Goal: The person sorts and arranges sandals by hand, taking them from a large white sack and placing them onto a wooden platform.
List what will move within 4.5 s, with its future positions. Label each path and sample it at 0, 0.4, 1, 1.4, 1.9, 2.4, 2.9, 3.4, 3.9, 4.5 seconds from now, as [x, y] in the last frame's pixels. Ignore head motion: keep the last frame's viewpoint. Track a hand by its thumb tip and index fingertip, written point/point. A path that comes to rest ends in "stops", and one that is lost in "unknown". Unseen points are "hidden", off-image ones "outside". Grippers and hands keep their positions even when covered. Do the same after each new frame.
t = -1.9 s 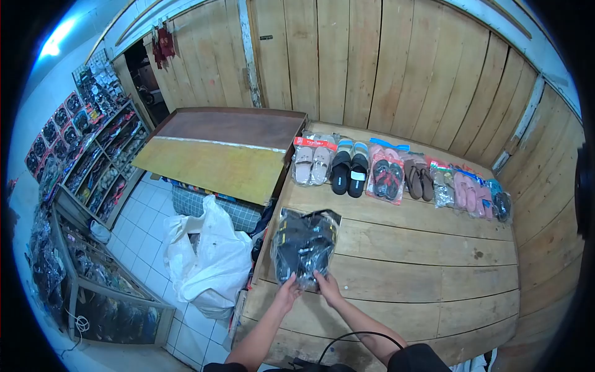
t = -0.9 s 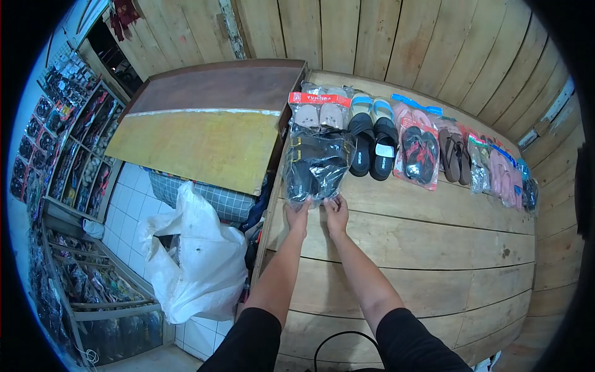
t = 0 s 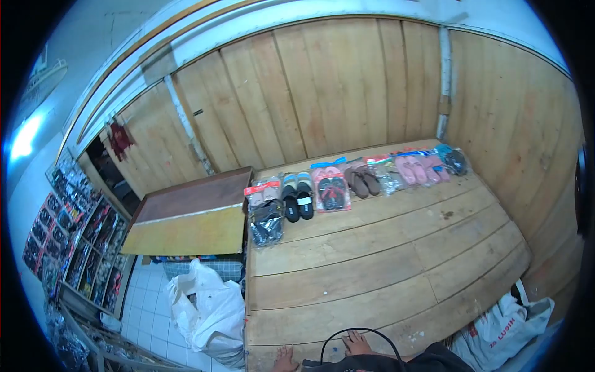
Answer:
bagged blue and black sandals: hidden hidden hidden [526, 318] [526, 318] [526, 318] [517, 328] [523, 323] [530, 317] [544, 297]
large white sack with red lettering: [502, 330] [502, 330] [502, 330] [502, 330] [502, 330] [502, 330] [502, 328] [497, 332] [515, 319] [513, 322]
left hand: [299, 361]/[290, 350] outside/[305, 361] unknown
right hand: [347, 350]/[344, 335] [392, 370]/[393, 358] outside outside [497, 359]/[495, 356] [536, 309]/[535, 309] [526, 318]/[525, 321] [525, 323]/[525, 324] [534, 313]/[535, 309] unknown

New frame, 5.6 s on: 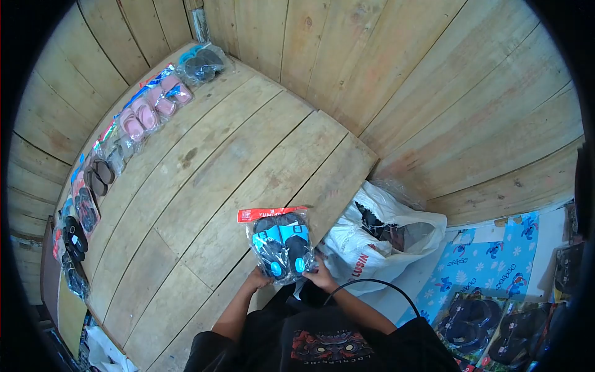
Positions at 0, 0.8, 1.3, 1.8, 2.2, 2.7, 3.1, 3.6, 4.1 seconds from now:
bagged blue and black sandals: [280, 244] [282, 248] [301, 218] [302, 210] [301, 210] [304, 210] stops
bagged light pink sandals: [394, 237] [394, 237] [394, 237] [399, 234] hidden hidden hidden [392, 257] hidden
large white sack with red lettering: [379, 237] [379, 237] [379, 237] [379, 237] [373, 237] [368, 239] [371, 238] [367, 240] [361, 240]
left hand: [274, 278]/[264, 265] [276, 281]/[279, 277] [301, 241]/[303, 238] [304, 235]/[302, 234] [301, 235]/[298, 235] [303, 235]/[302, 234] stops
right hand: [303, 271]/[309, 260] [303, 270]/[300, 272] [344, 245]/[338, 249] [404, 229]/[403, 226] [394, 231]/[400, 225] [394, 238]/[399, 232] [392, 248]/[394, 240] [397, 236]/[402, 231] [396, 235]/[402, 231]

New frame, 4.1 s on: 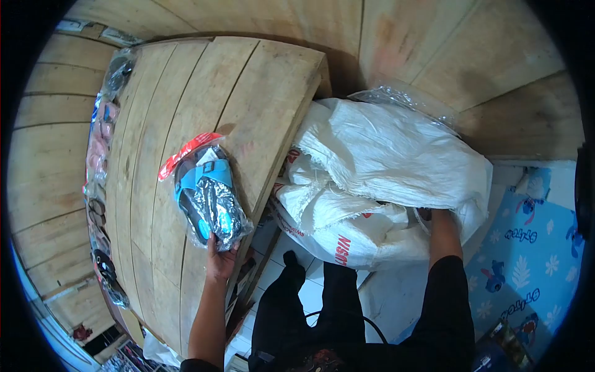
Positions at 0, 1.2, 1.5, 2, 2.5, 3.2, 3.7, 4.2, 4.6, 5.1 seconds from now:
bagged blue and black sandals: [209, 194] [200, 213] [192, 271] [164, 349] [158, 353] [181, 369] [181, 367] [180, 365] [176, 360] [170, 361]
bagged light pink sandals: hidden [405, 223] [398, 232] [367, 353] outside [176, 315] [186, 299] [168, 311] [181, 295] [179, 295]
left hand: [209, 234]/[221, 226] [209, 249]/[220, 242] [193, 302]/[199, 294] [181, 371]/[184, 361] [174, 370]/[175, 363] outside outside outside outside/[189, 368] outside/[182, 369]
right hand: [422, 175]/[433, 166] [420, 240]/[419, 215] [407, 258]/[419, 238] [381, 363]/[445, 325] outside [192, 329]/[196, 323] [209, 309]/[211, 308] [180, 314]/[177, 312] [206, 306]/[207, 306] [208, 315]/[205, 308]

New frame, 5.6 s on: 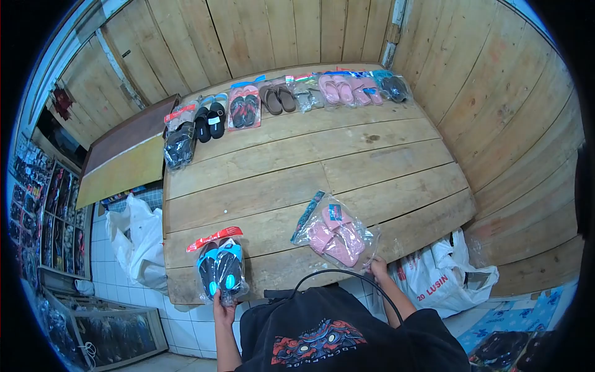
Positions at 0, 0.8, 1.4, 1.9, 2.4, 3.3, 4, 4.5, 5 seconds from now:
bagged blue and black sandals: [220, 267] [248, 295] [258, 284] [254, 279] [236, 262] [202, 259] [207, 251] [206, 251] [203, 227]
bagged light pink sandals: [335, 233] [333, 230] [333, 228] [331, 227] [326, 226] [314, 232] [337, 260] [338, 255] [287, 188]
left hand: [216, 290]/[221, 287] [251, 320]/[254, 317] [257, 312]/[259, 310] [253, 306]/[256, 303] [232, 286]/[235, 285] [195, 280]/[200, 279] [198, 269]/[201, 269] [199, 271]/[202, 271] [200, 251]/[204, 250]
right hand: [369, 260]/[366, 256] [361, 247]/[366, 241] [364, 242]/[364, 230] [367, 233]/[367, 228] [345, 229]/[358, 222] [329, 253]/[332, 254] [349, 283]/[342, 294] [358, 280]/[351, 285] [313, 206]/[310, 207]

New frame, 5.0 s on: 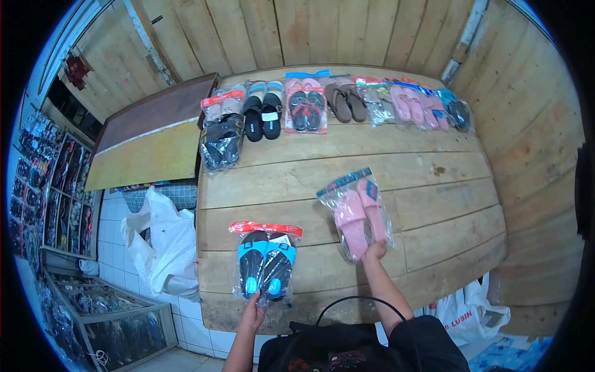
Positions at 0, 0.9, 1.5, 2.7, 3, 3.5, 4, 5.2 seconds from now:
bagged blue and black sandals: [265, 262] [261, 133] stops
bagged light pink sandals: [358, 215] [309, 132] [308, 129] stops
large white sack with red lettering: [467, 318] [467, 318] [467, 318] [467, 318] [467, 318] [467, 318] [467, 318] [493, 307]
left hand: [257, 291]/[260, 288] [257, 153]/[261, 152] [263, 153]/[256, 164] [271, 333]/[268, 331] [288, 335]/[285, 332] [363, 338]/[358, 337] [403, 329]/[399, 330] [485, 310]/[488, 308]
right hand: [385, 239]/[378, 238] [320, 145]/[318, 150] [317, 145]/[314, 152] [378, 309]/[385, 293] [390, 311]/[391, 304] [425, 354]/[423, 352] [426, 369]/[425, 367] [502, 319]/[502, 315]

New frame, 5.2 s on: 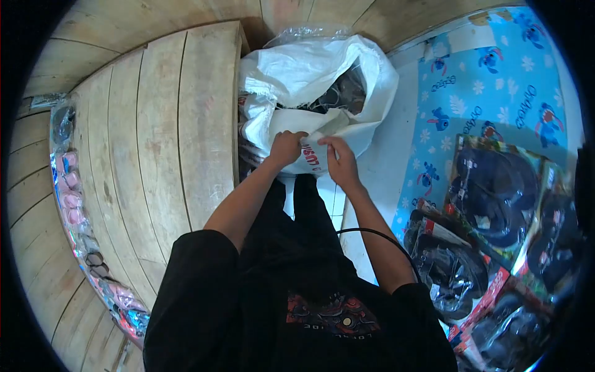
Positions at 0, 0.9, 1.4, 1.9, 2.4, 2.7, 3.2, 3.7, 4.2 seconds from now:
pair of hot pink sandals: hidden [307, 145] [305, 143] [312, 147] [307, 146] [307, 153] [277, 163] [210, 222] [195, 287]
bagged dark sandals with white header: [325, 100] [325, 100] [325, 100] [325, 100] [325, 100] [324, 121] [319, 129] [260, 149] [204, 207]
left hand: [299, 145]/[303, 131] [306, 173]/[305, 171] [304, 166]/[299, 163] [308, 167]/[303, 158] [306, 163]/[301, 160] [304, 168]/[303, 163] [280, 172]/[275, 161] [213, 241]/[212, 232] [206, 299]/[210, 298]
right hand: [330, 147]/[324, 141] [327, 114]/[324, 117] [319, 132]/[321, 129] [335, 143]/[340, 139] [340, 127]/[344, 118] [336, 130]/[330, 121] [340, 144]/[333, 134] [323, 135]/[325, 115] [292, 145]/[275, 145]

